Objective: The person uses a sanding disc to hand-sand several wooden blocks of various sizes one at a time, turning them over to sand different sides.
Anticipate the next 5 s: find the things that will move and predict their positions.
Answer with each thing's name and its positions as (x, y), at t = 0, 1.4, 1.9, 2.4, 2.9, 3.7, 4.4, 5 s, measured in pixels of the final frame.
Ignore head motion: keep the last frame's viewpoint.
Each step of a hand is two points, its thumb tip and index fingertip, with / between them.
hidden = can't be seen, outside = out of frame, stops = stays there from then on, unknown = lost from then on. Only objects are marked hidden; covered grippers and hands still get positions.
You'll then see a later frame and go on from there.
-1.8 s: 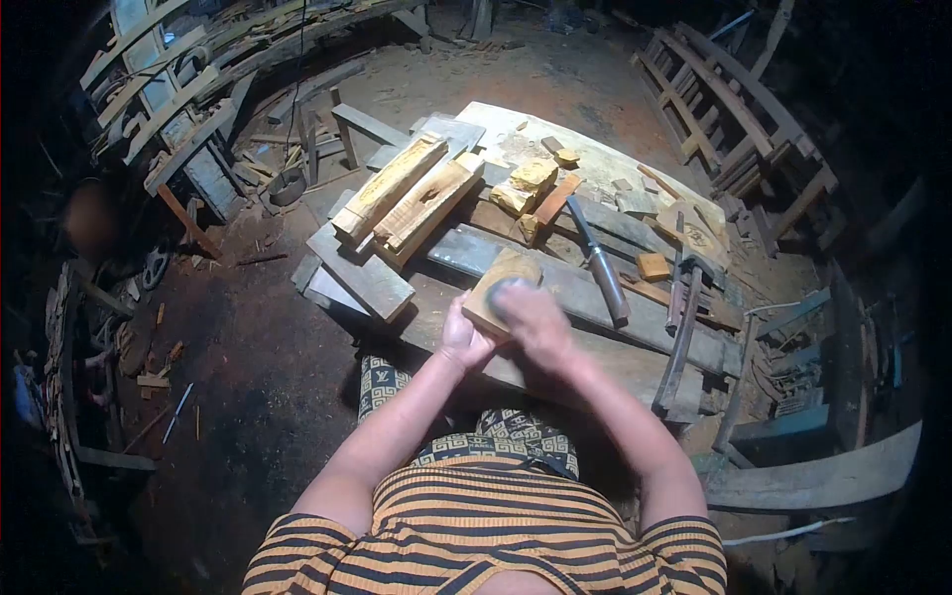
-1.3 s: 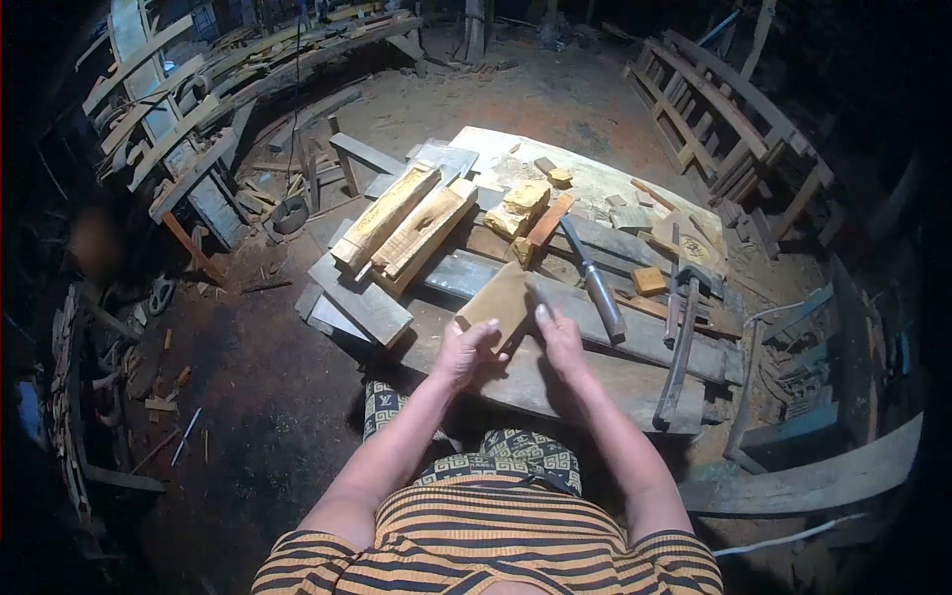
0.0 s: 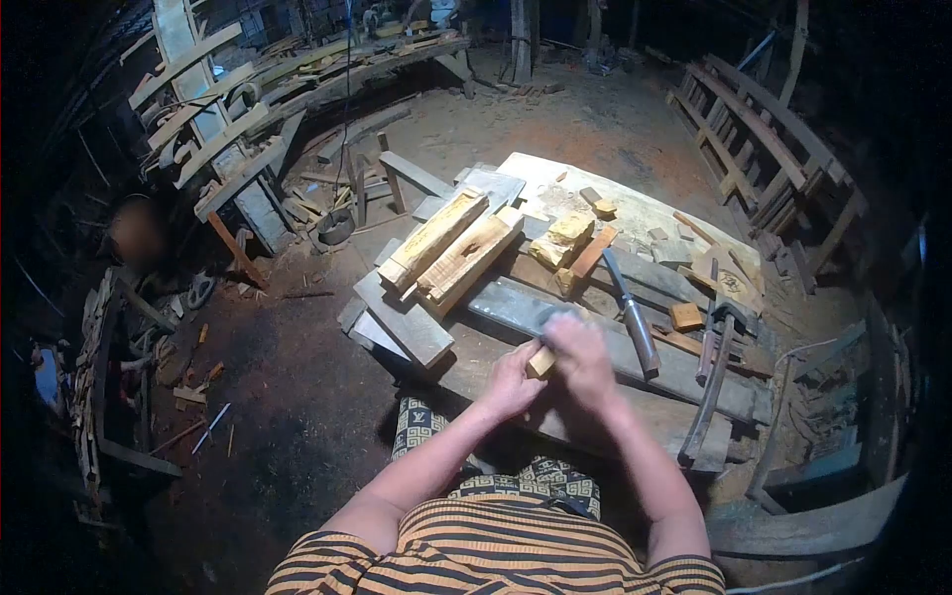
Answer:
round dark sanding disc: (559, 324) (523, 345) (539, 352) (555, 310) (578, 296) (566, 330) (592, 345) (543, 356)
wide flat brown wooden block: (544, 354) (535, 313) (541, 330) (538, 343) (549, 330) (547, 339) (554, 361) (576, 354)
left hand: (548, 373)/(544, 347) (489, 337)/(507, 338) (506, 329)/(517, 332) (514, 332)/(532, 336) (533, 356)/(509, 306) (530, 365)/(518, 312) (557, 394)/(529, 325) (557, 392)/(535, 336)
right hand: (562, 354)/(551, 328) (529, 368)/(519, 343) (540, 367)/(536, 348) (538, 331)/(535, 315) (573, 296)/(569, 284) (562, 358)/(558, 335) (579, 362)/(578, 342) (547, 377)/(541, 354)

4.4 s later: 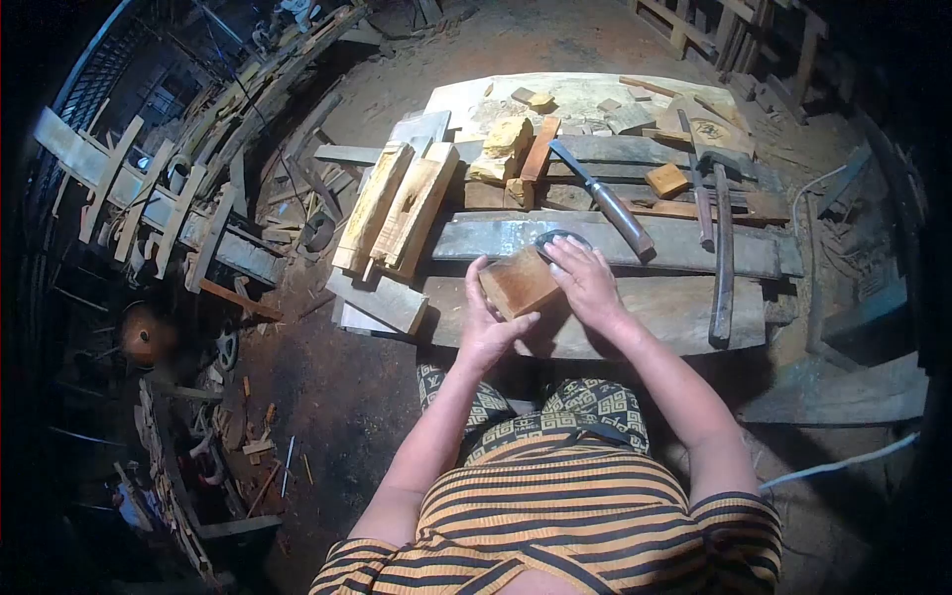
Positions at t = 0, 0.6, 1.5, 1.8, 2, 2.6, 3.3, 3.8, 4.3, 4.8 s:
round dark sanding disc: (562, 248) (502, 283) (492, 298) (580, 247) (580, 281) (572, 289) (563, 298) stops
wide flat brown wooden block: (521, 283) (543, 266) (540, 268) (523, 277) (452, 254) (349, 228) (395, 110) (418, 106) (423, 123) (423, 123)
left hand: (536, 317)/(481, 255) (537, 314)/(493, 263) (539, 315)/(495, 266) (527, 315)/(476, 263) (461, 289)/(404, 248) (329, 255)/(318, 244) (367, 119)/(365, 120) (401, 107)/(388, 93) (391, 123)/(396, 117) (445, 111)/(445, 88)
right hand: (553, 273)/(546, 251) (514, 303)/(500, 281) (515, 312)/(499, 290) (585, 248)/(573, 231) (581, 302)/(572, 277) (854, 158)/(850, 126) (570, 329)/(555, 302) (573, 333)/(556, 298) stops

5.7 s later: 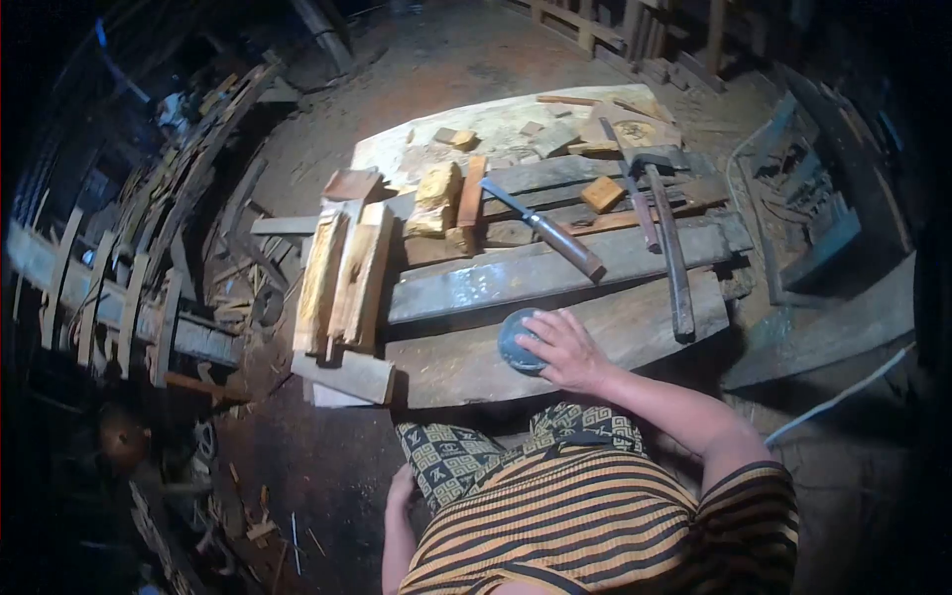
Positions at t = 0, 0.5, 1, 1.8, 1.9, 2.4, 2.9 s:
left hand: (416, 465)/(424, 464) (433, 456)/(445, 450) (421, 461)/(430, 458) (435, 477)/(438, 473) (431, 476)/(433, 472) (436, 470)/(446, 466) (441, 473)/(447, 469)

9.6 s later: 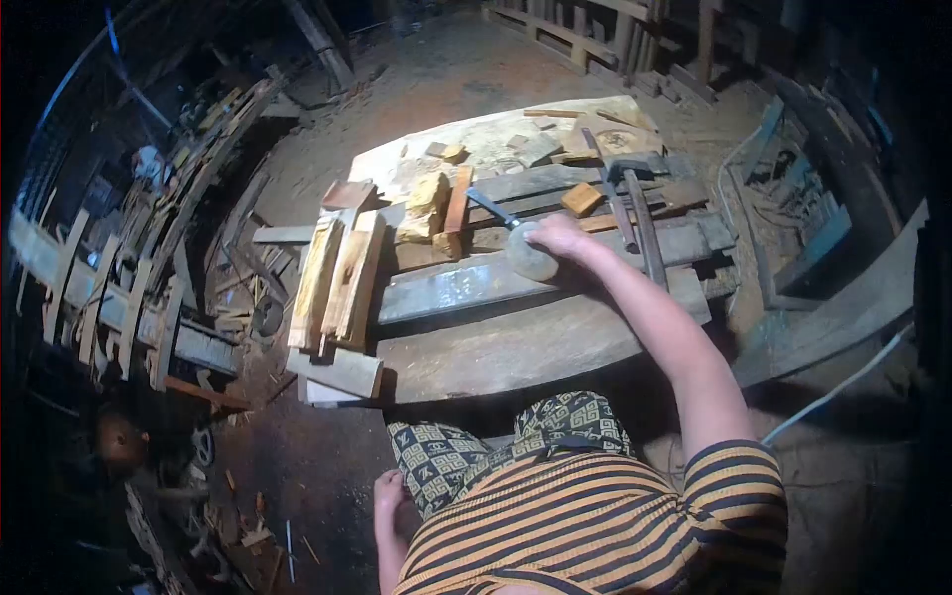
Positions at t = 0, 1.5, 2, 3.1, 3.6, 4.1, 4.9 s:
round dark sanding disc: (533, 251) (558, 236) (491, 270) (471, 278) (467, 276) (462, 281) (447, 313)
narrow orange-brown wooden block: (458, 199) (470, 200) (450, 304) (453, 315) (455, 316) (456, 318) (457, 310)
wooden-handled chisel: (507, 220) (566, 205) (569, 222) stops
left hand: (401, 470)/(405, 473) (445, 209)/(459, 207) (449, 345)/(428, 315) (456, 343)/(440, 323) stops
right hand: (525, 234)/(534, 239) (566, 226)/(570, 216) (494, 273)/(479, 253) (470, 287)/(457, 274) (471, 284)/(458, 268) (467, 286)/(454, 272) (467, 332)/(446, 315)

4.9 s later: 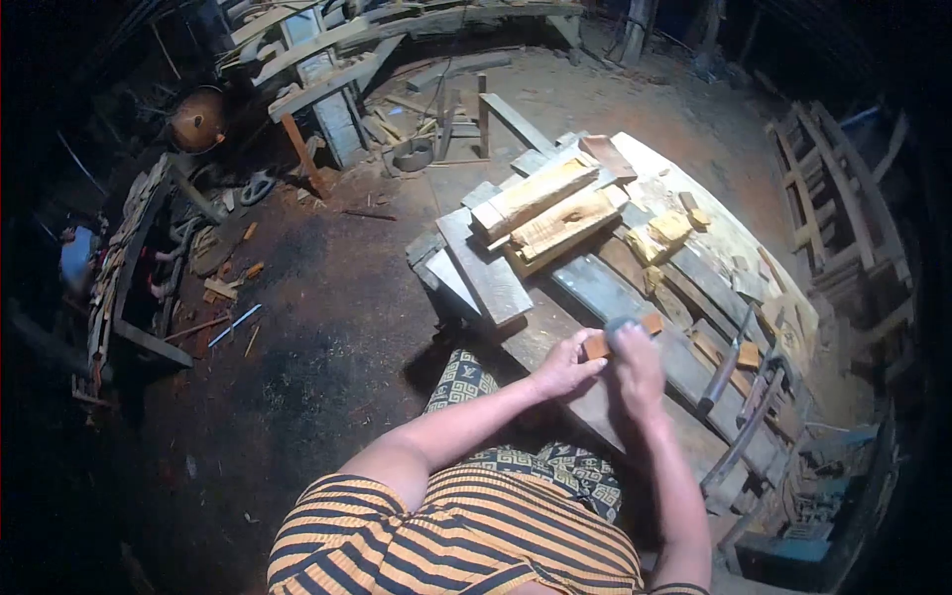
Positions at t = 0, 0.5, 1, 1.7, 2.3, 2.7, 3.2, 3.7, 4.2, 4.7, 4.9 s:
round dark sanding disc: (622, 335) (607, 339) (585, 334) (654, 316) (673, 382) (675, 384) (673, 376) (684, 361) (606, 348) (589, 348) (659, 309)
narrow orange-brown wooden block: (620, 336) (628, 330) (624, 320) (609, 321) (698, 289) (730, 293) stops
jagged yellow wooden block: (659, 237) (659, 237) (659, 237) (659, 237) (659, 237) (659, 237) (669, 226) (633, 323) (631, 323) (631, 324) (613, 330)
left hand: (604, 363)/(605, 334) (606, 348)/(607, 337) (595, 339)/(600, 323) (585, 322)/(599, 339) (693, 290)/(688, 300) (723, 299)/(722, 270) (673, 253)/(659, 212) (636, 307)/(634, 307) (604, 355)/(603, 325) (599, 366)/(603, 333) (603, 360)/(605, 325)
right hand: (619, 362)/(620, 335) (613, 373)/(603, 341) (591, 365)/(583, 334) (645, 328)/(650, 312) (653, 398)/(663, 374) (656, 397)/(666, 371) (655, 396)/(667, 368) (681, 376)/(688, 354) (591, 378)/(592, 341) (585, 377)/(580, 349) (646, 319)/(649, 302)

